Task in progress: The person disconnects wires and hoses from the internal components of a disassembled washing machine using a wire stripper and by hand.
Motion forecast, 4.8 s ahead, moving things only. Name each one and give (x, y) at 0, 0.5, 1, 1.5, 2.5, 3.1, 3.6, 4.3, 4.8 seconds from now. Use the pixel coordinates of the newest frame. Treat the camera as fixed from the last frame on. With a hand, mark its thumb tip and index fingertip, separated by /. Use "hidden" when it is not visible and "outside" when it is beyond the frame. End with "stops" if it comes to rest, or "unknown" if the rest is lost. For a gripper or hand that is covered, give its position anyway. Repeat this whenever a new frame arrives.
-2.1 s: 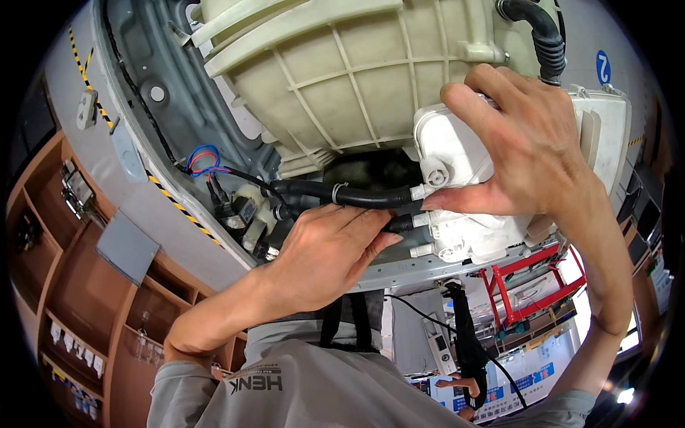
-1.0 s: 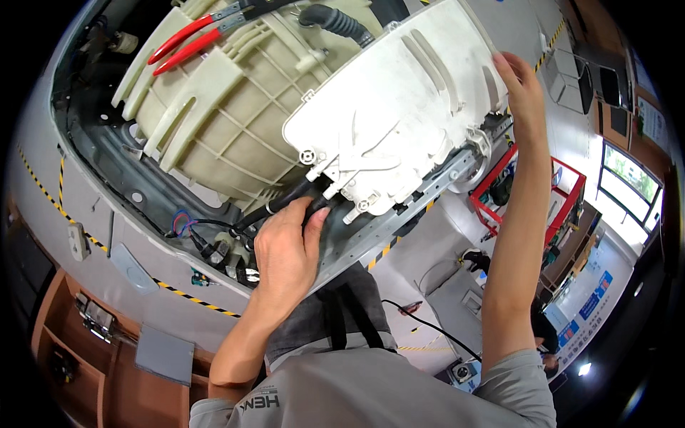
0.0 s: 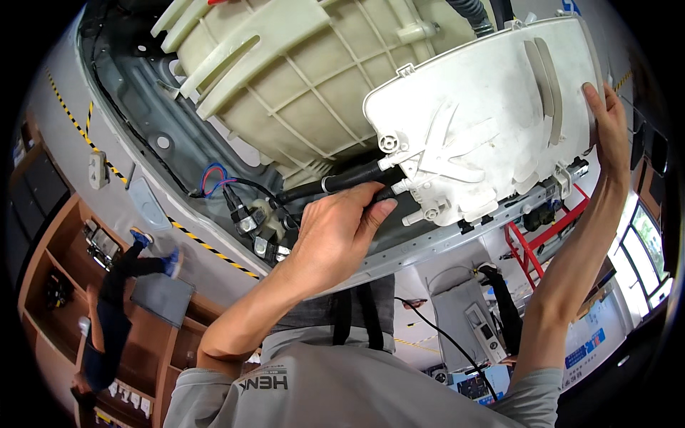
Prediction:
white plastic detergent dispenser housing: (482, 126) (484, 123) (477, 131) (468, 131) (462, 123) (462, 130) (493, 136) (479, 136) (486, 141)
black rubber hose with clamp: (332, 184) (332, 184) (344, 178) (349, 180) (349, 185) (349, 188) (356, 182) (366, 160) (360, 169)
left hand: (390, 204)/(375, 191) (350, 219)/(339, 192) (365, 191)/(347, 178) (370, 193)/(353, 179) (384, 198)/(352, 190) (389, 196)/(356, 190) (398, 196)/(367, 190) (385, 170)/(365, 159) (386, 194)/(359, 191)
right hand: (582, 88)/(574, 78) (580, 87)/(572, 82) (457, 112)/(445, 34) (411, 146)/(375, 74) (424, 148)/(372, 94) (424, 154)/(371, 100) (428, 169)/(389, 108) (416, 156)/(400, 90) (416, 159)/(390, 91)

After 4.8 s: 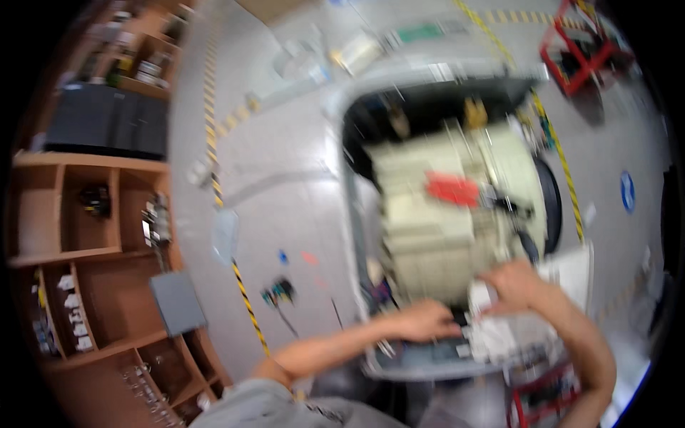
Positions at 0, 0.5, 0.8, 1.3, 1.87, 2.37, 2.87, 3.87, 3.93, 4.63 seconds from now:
white plastic detergent dispenser housing: (519, 319) (511, 316) (510, 313) (504, 314) (512, 316) (511, 315) (511, 313) (520, 309) stops
black rubber hose with clamp: (449, 316) (443, 327) (444, 328) (440, 331) (442, 314) stops
black rubber hose with clamp: hidden hidden hidden hidden (442, 343) (440, 345) (442, 344) (441, 327) stops
left hand: (460, 333)/(442, 328) (459, 344)/(438, 332) (462, 343)/(440, 335) (459, 346)/(440, 334) (443, 353)/(440, 336) (445, 355)/(443, 341) (448, 352)/(441, 342) (434, 332)/(447, 306) (434, 331)/(446, 307) (459, 216)/(467, 190)
right hand: (482, 320)/(483, 280) (482, 329)/(489, 284) (482, 327)/(487, 284) (476, 328)/(481, 285) (479, 325)/(486, 281) (483, 328)/(484, 283) (478, 328)/(478, 284) (467, 343)/(474, 338) (455, 345)/(462, 345) (442, 356)/(448, 355)

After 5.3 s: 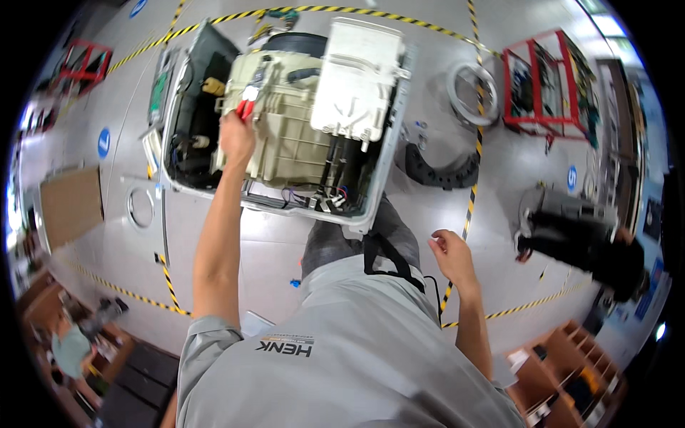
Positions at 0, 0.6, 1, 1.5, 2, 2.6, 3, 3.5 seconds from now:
red-handled pliers: (253, 92) (449, 276) (468, 247) (453, 269) (460, 285) (507, 245) (494, 271) (490, 274)
left hand: (254, 114)/(241, 114) (433, 280)/(439, 276) (397, 249)/(386, 243) (345, 201)/(338, 193) (335, 204)/(331, 197) (324, 200)/(321, 197) (330, 197)/(326, 191) (331, 205)/(328, 203)
right hand: (434, 242)/(438, 237) (437, 291)/(432, 263) (456, 262)/(449, 251) (439, 282)/(436, 275) (445, 295)/(442, 287) (499, 254)/(494, 250) (484, 279)/(479, 273) (477, 282)/(474, 280)

